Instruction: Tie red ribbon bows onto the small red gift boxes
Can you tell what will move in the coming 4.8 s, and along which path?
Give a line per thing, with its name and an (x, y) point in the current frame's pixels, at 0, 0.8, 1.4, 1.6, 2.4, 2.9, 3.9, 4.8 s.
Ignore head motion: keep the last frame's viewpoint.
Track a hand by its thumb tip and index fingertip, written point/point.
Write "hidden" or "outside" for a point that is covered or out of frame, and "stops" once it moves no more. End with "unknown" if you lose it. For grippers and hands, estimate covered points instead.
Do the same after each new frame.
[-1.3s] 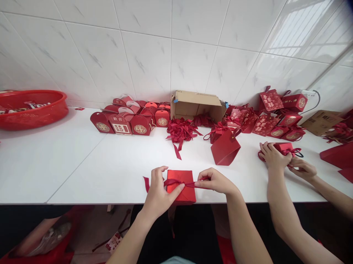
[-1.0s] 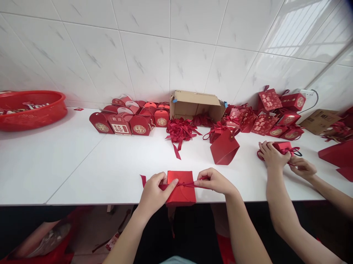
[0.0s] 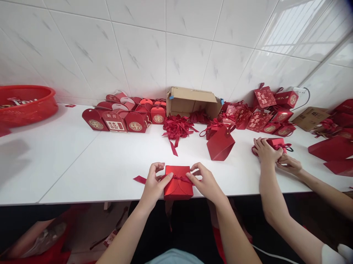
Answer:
small red gift box: (178, 182) (179, 182) (177, 181) (175, 182) (172, 186) stops
red satin ribbon: (180, 178) (188, 175) (181, 176) (176, 176) (179, 169) (177, 172) stops
left hand: (171, 171)/(165, 169) (180, 180)/(177, 168) (176, 174)/(174, 164) (165, 172)/(161, 169) (181, 166)/(178, 178) (172, 175)/(171, 166) (171, 179)/(171, 179) (169, 178)/(171, 182)
right hand: (187, 172)/(191, 172) (195, 177)/(191, 176) (182, 176)/(177, 178) (183, 176)/(178, 179) (177, 176)/(172, 179) (175, 175)/(173, 183) (176, 174)/(176, 177) (176, 178)/(172, 178)

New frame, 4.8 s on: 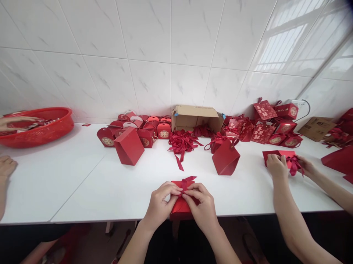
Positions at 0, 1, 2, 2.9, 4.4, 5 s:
red satin ribbon: (184, 185) (185, 184) (182, 193) (178, 198) (180, 197) (182, 197)
left hand: (178, 193)/(180, 198) (181, 188)/(185, 186) (179, 191)/(183, 189) (173, 186)/(177, 188) (179, 195)/(177, 196) (181, 192)/(172, 192)
right hand: (185, 194)/(181, 194) (187, 187)/(181, 188) (186, 188)/(180, 183) (193, 195)/(176, 197) (189, 197)/(174, 198) (188, 197)/(175, 201)

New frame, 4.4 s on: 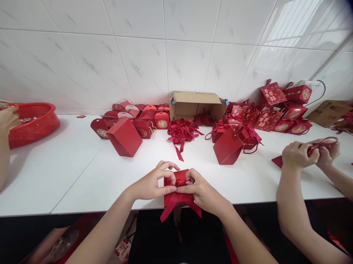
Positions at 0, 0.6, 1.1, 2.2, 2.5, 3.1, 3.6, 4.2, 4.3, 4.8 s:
left hand: (176, 188)/(174, 189) (178, 184)/(169, 185) (175, 182)/(167, 184) (178, 180)/(176, 185) (180, 183)/(174, 192) (181, 185)/(181, 186) (182, 189)/(181, 190) (182, 187)/(181, 187) stops
right hand: (187, 189)/(172, 191) (186, 190)/(172, 194) (189, 180)/(191, 179) (188, 182)/(188, 184) (188, 181)/(188, 185) (191, 180)/(194, 188) (193, 180)/(198, 187) (195, 182)/(199, 188) (196, 180)/(198, 186) (195, 186)/(192, 180)

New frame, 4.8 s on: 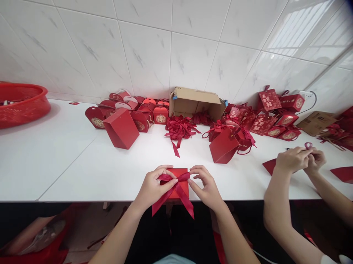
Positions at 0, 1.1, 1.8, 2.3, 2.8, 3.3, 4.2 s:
small red gift box: (176, 185) (174, 187) (180, 184) (187, 188) (224, 148) stops
red satin ribbon: (177, 180) (176, 181) (181, 181) (186, 185) (225, 142) stops
plain red triangular gift bag: (121, 129) (121, 129) (121, 129) (121, 129) (121, 129) (119, 128) (171, 183)
left hand: (177, 179)/(176, 180) (177, 181)/(177, 184) (174, 172)/(175, 179) (174, 168)/(180, 169) (137, 160)/(126, 152) (116, 125)/(111, 123) (160, 174)/(154, 161)
right hand: (190, 181)/(188, 175) (192, 177)/(189, 177) (193, 181)/(191, 175) (193, 209)/(196, 170) (216, 154)/(236, 148) (205, 175)/(216, 166) (184, 173)/(183, 174)

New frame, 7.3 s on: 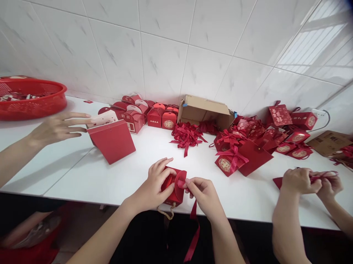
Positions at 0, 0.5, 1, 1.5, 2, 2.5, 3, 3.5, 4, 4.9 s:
red gift box with rope handle: (173, 186) (171, 188) (170, 186) (166, 195) (170, 192) (171, 187) (170, 187) (171, 186) (176, 188) (177, 188)
red satin ribbon: (190, 197) (183, 189) (228, 191) (163, 186) (162, 181) (159, 179) (173, 184) (173, 183) (177, 184) (179, 183)
left hand: (172, 184)/(176, 181) (170, 169)/(173, 171) (161, 187)/(160, 181) (151, 181)/(149, 176) (153, 181)/(155, 174) (111, 182)/(107, 185) (163, 177)/(161, 178) (160, 176)/(149, 188) (163, 179)/(152, 191) (147, 190)/(150, 187)
right hand: (185, 179)/(182, 188) (180, 173)/(176, 170) (275, 182)/(259, 188) (167, 177)/(167, 186) (164, 175)/(163, 183) (197, 180)/(195, 178) (186, 189)/(185, 194) (194, 184)/(199, 193) (198, 182)/(201, 188) (209, 188)/(205, 188)

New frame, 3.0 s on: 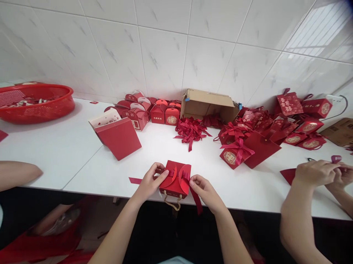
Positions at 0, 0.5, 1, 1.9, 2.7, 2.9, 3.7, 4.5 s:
red satin ribbon: (178, 176) (178, 176) (182, 176) (184, 176) (183, 176) (183, 175) (184, 176) (198, 144)
left hand: (168, 170)/(166, 171) (165, 170)/(155, 180) (168, 172)/(158, 183) (154, 183)/(157, 180) (146, 176)/(148, 172) (134, 165)/(139, 161) (157, 144)/(152, 139) (191, 151)/(191, 149)
right hand: (190, 181)/(190, 185) (198, 176)/(204, 184) (202, 174)/(206, 180) (213, 179)/(209, 180) (213, 178)/(207, 176) (216, 175)/(214, 172) (228, 149)/(219, 155) (214, 143)/(207, 138)

